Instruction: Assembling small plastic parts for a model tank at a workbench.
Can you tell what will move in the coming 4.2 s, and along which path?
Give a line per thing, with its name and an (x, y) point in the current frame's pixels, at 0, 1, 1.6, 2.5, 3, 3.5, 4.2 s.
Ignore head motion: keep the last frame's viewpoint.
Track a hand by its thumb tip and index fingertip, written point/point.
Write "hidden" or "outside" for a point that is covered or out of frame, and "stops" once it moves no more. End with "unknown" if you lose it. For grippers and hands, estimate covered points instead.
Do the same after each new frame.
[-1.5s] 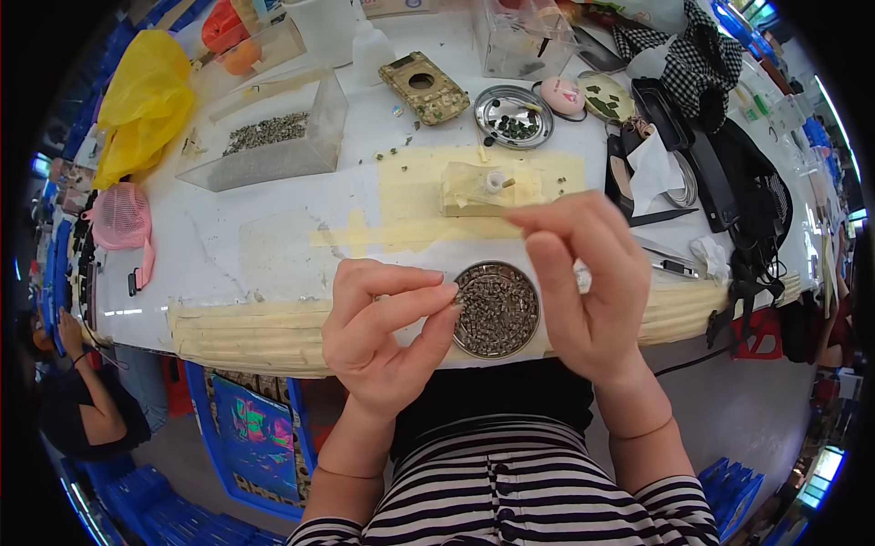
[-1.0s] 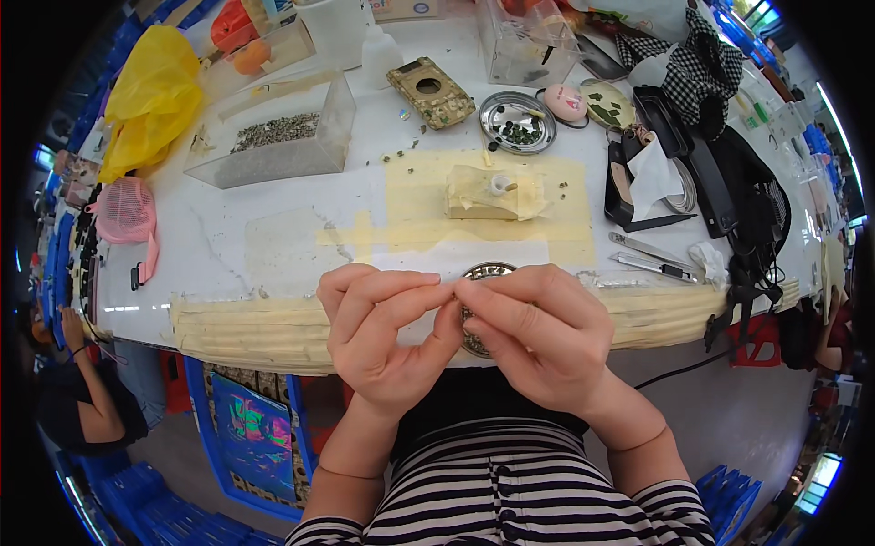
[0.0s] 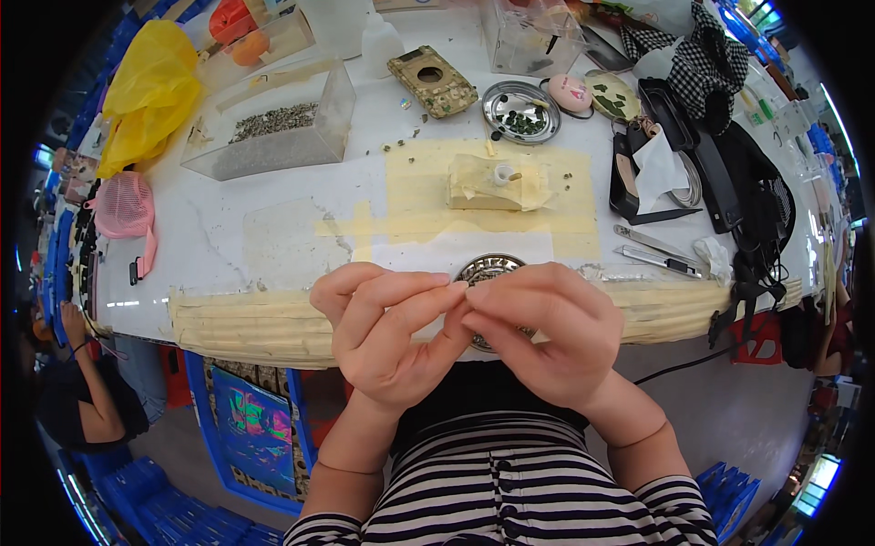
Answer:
tiny olive plastic wheel part: (468, 292) (479, 302) (472, 295) (469, 290) (470, 316) (472, 314) (460, 289)
left hand: (459, 300)/(459, 288) (468, 308)/(466, 295) (462, 302)/(461, 290) (458, 299)/(451, 290) (469, 322)/(459, 308) (466, 325)/(463, 309) (453, 298)/(452, 285)
right hand: (474, 326)/(472, 286) (473, 315)/(467, 300) (481, 301)/(474, 297) (476, 322)/(470, 301) (476, 320)/(453, 304) (477, 325)/(468, 315) (467, 317)/(466, 287)

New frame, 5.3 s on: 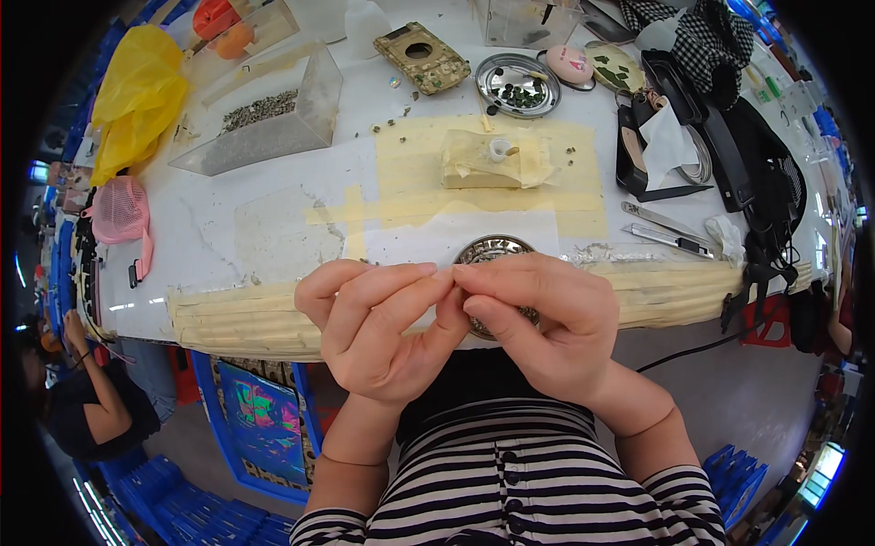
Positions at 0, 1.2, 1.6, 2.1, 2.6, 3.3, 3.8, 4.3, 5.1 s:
tiny olive plastic wheel part: (455, 281) (458, 294) (468, 300) (453, 280) (466, 299) (464, 293) (469, 285) (457, 281) (450, 279)
left hand: (446, 284)/(441, 279) (445, 292)/(447, 289) (461, 299)/(458, 296) (446, 281)/(443, 273) (459, 295)/(458, 289) (453, 295)/(453, 286) (446, 290)/(450, 284) (447, 287)/(448, 274) (450, 280)/(445, 270)
right hand: (470, 304)/(460, 266) (481, 296)/(457, 276) (483, 295)/(470, 291) (469, 308)/(459, 270) (483, 291)/(463, 291) (478, 297)/(449, 273) (475, 303)/(475, 281) (478, 294)/(458, 268) (467, 304)/(459, 277)

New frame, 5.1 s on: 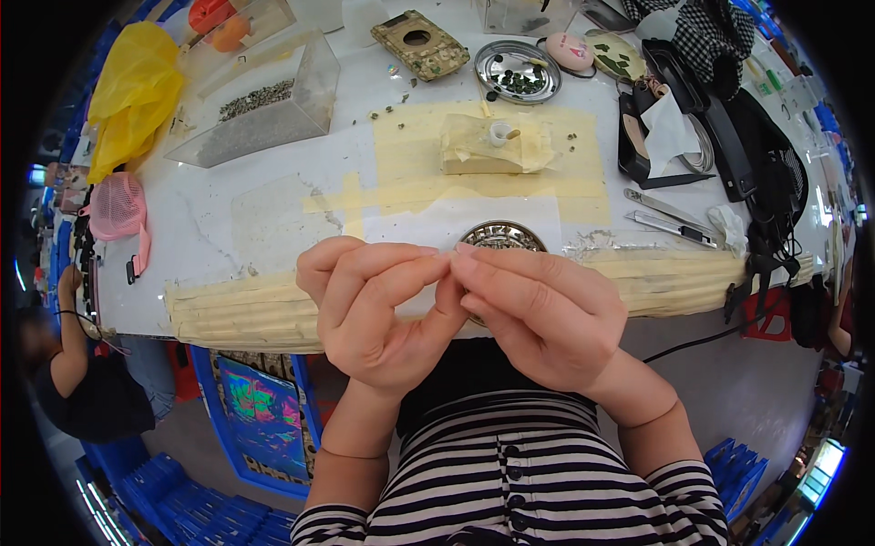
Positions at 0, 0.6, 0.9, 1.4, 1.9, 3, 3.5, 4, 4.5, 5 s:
tiny olive plastic wheel part: (451, 265) (470, 278) (452, 266) (468, 269) (463, 285) (463, 276) (474, 271) (479, 264) (473, 256) (477, 266)
left hand: (451, 267)/(445, 256) (450, 283)/(453, 280) (448, 269)/(444, 260) (450, 274)/(448, 271) (456, 284)/(453, 277) (452, 277)/(446, 275) (460, 271)/(457, 270) (464, 272)/(463, 258) stops
right hand: (468, 290)/(460, 263) (482, 284)/(475, 279) (471, 284)/(457, 256) (476, 282)/(468, 254) (472, 299)/(450, 274) (472, 293)/(470, 269) (484, 274)/(486, 263) (488, 262)/(487, 262) (493, 271)/(481, 248) (497, 276)/(476, 254)

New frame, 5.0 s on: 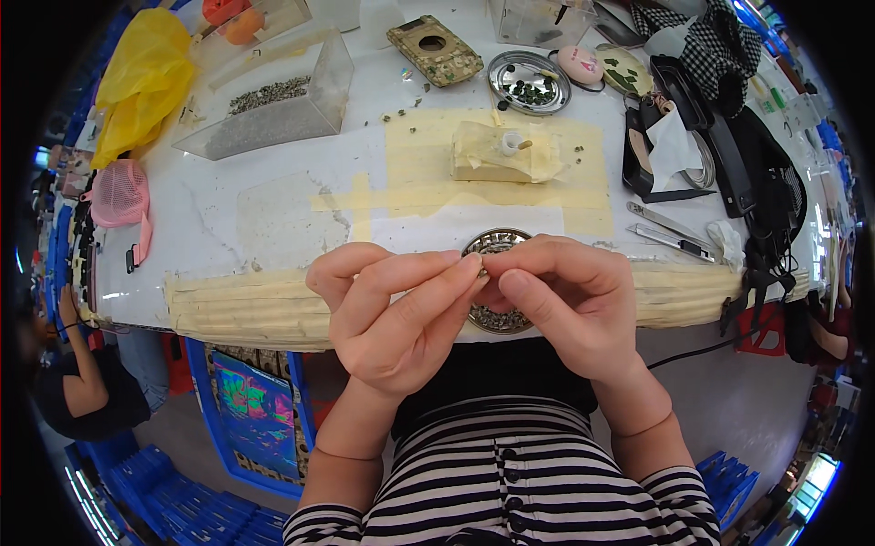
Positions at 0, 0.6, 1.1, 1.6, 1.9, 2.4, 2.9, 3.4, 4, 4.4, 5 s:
tiny olive plastic wheel part: (483, 272) (479, 270) (482, 274) (478, 266) (476, 266) (477, 289) (473, 269) (484, 288) stops
right hand: (503, 283)/(483, 261) (502, 279)/(506, 252) (488, 295)/(483, 266) (490, 286)/(486, 254) (489, 283)/(486, 256) (486, 295)/(478, 281) (487, 292)/(485, 263) (494, 294)/(488, 282) (490, 293)/(481, 270) (493, 302)/(498, 280) (486, 297)/(483, 278)

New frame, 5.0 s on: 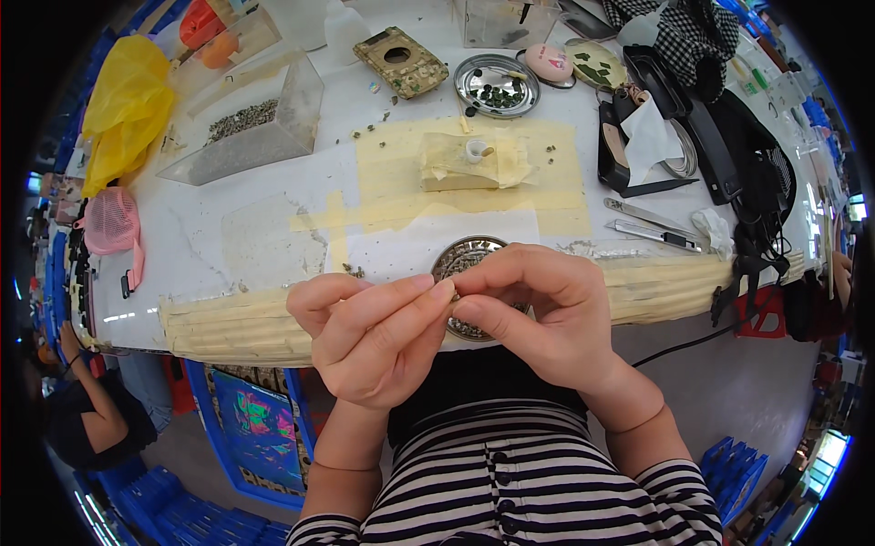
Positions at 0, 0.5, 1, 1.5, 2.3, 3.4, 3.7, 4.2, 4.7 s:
tiny olive plastic wheel part: (454, 295) (448, 286) (453, 292) (460, 295) (475, 311) (472, 302) (476, 305) (471, 286) (453, 290)
left hand: (445, 304)/(444, 284) (437, 294)/(437, 275) (442, 302)/(444, 284) (444, 308)/(447, 288) (450, 329)/(457, 308) (453, 331)/(459, 302) (452, 332)/(461, 305) (451, 304)/(453, 275) (442, 304)/(442, 283)
right hand: (459, 307)/(455, 288) (457, 298)/(461, 275) (455, 305)/(451, 278) (463, 311)/(463, 291) (474, 320)/(472, 289) (470, 319)/(468, 276) (470, 319)/(466, 279) (495, 290)/(496, 254) (520, 273)/(522, 249)

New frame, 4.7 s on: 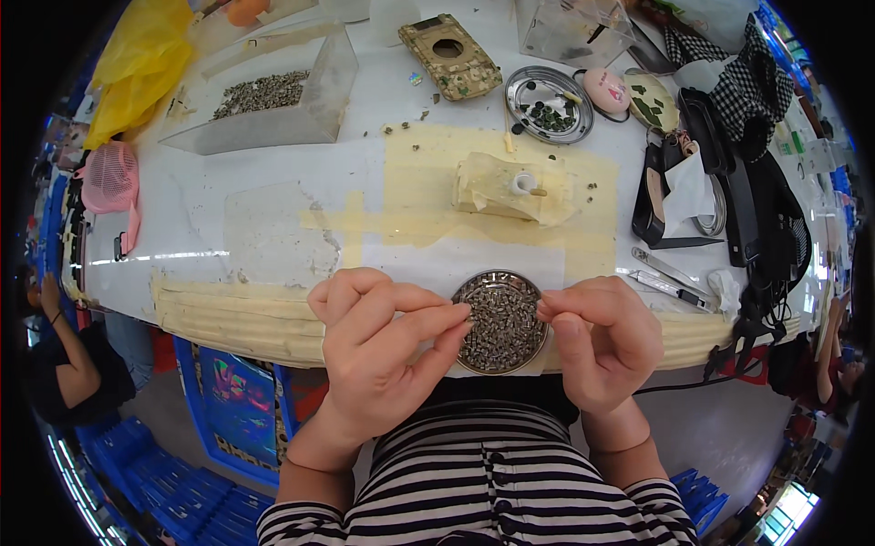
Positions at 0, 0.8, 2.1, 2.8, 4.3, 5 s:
tiny olive plastic wheel part: (469, 318) (488, 366) (491, 359) (497, 340) (475, 321) (475, 318)
tiny olive plastic piece: (541, 306) hidden hidden hidden hidden (593, 224)
left hand: (454, 328)/(460, 311) (469, 368)/(484, 355) (466, 361)/(485, 349) (474, 342)/(493, 334) (461, 326)/(470, 312) (462, 325)/(469, 313)
right hand: (541, 315)/(549, 294) (487, 370)/(483, 353) (496, 369)/(501, 345) (502, 352)/(523, 329) (605, 190)/(616, 188) (612, 226)/(616, 219)

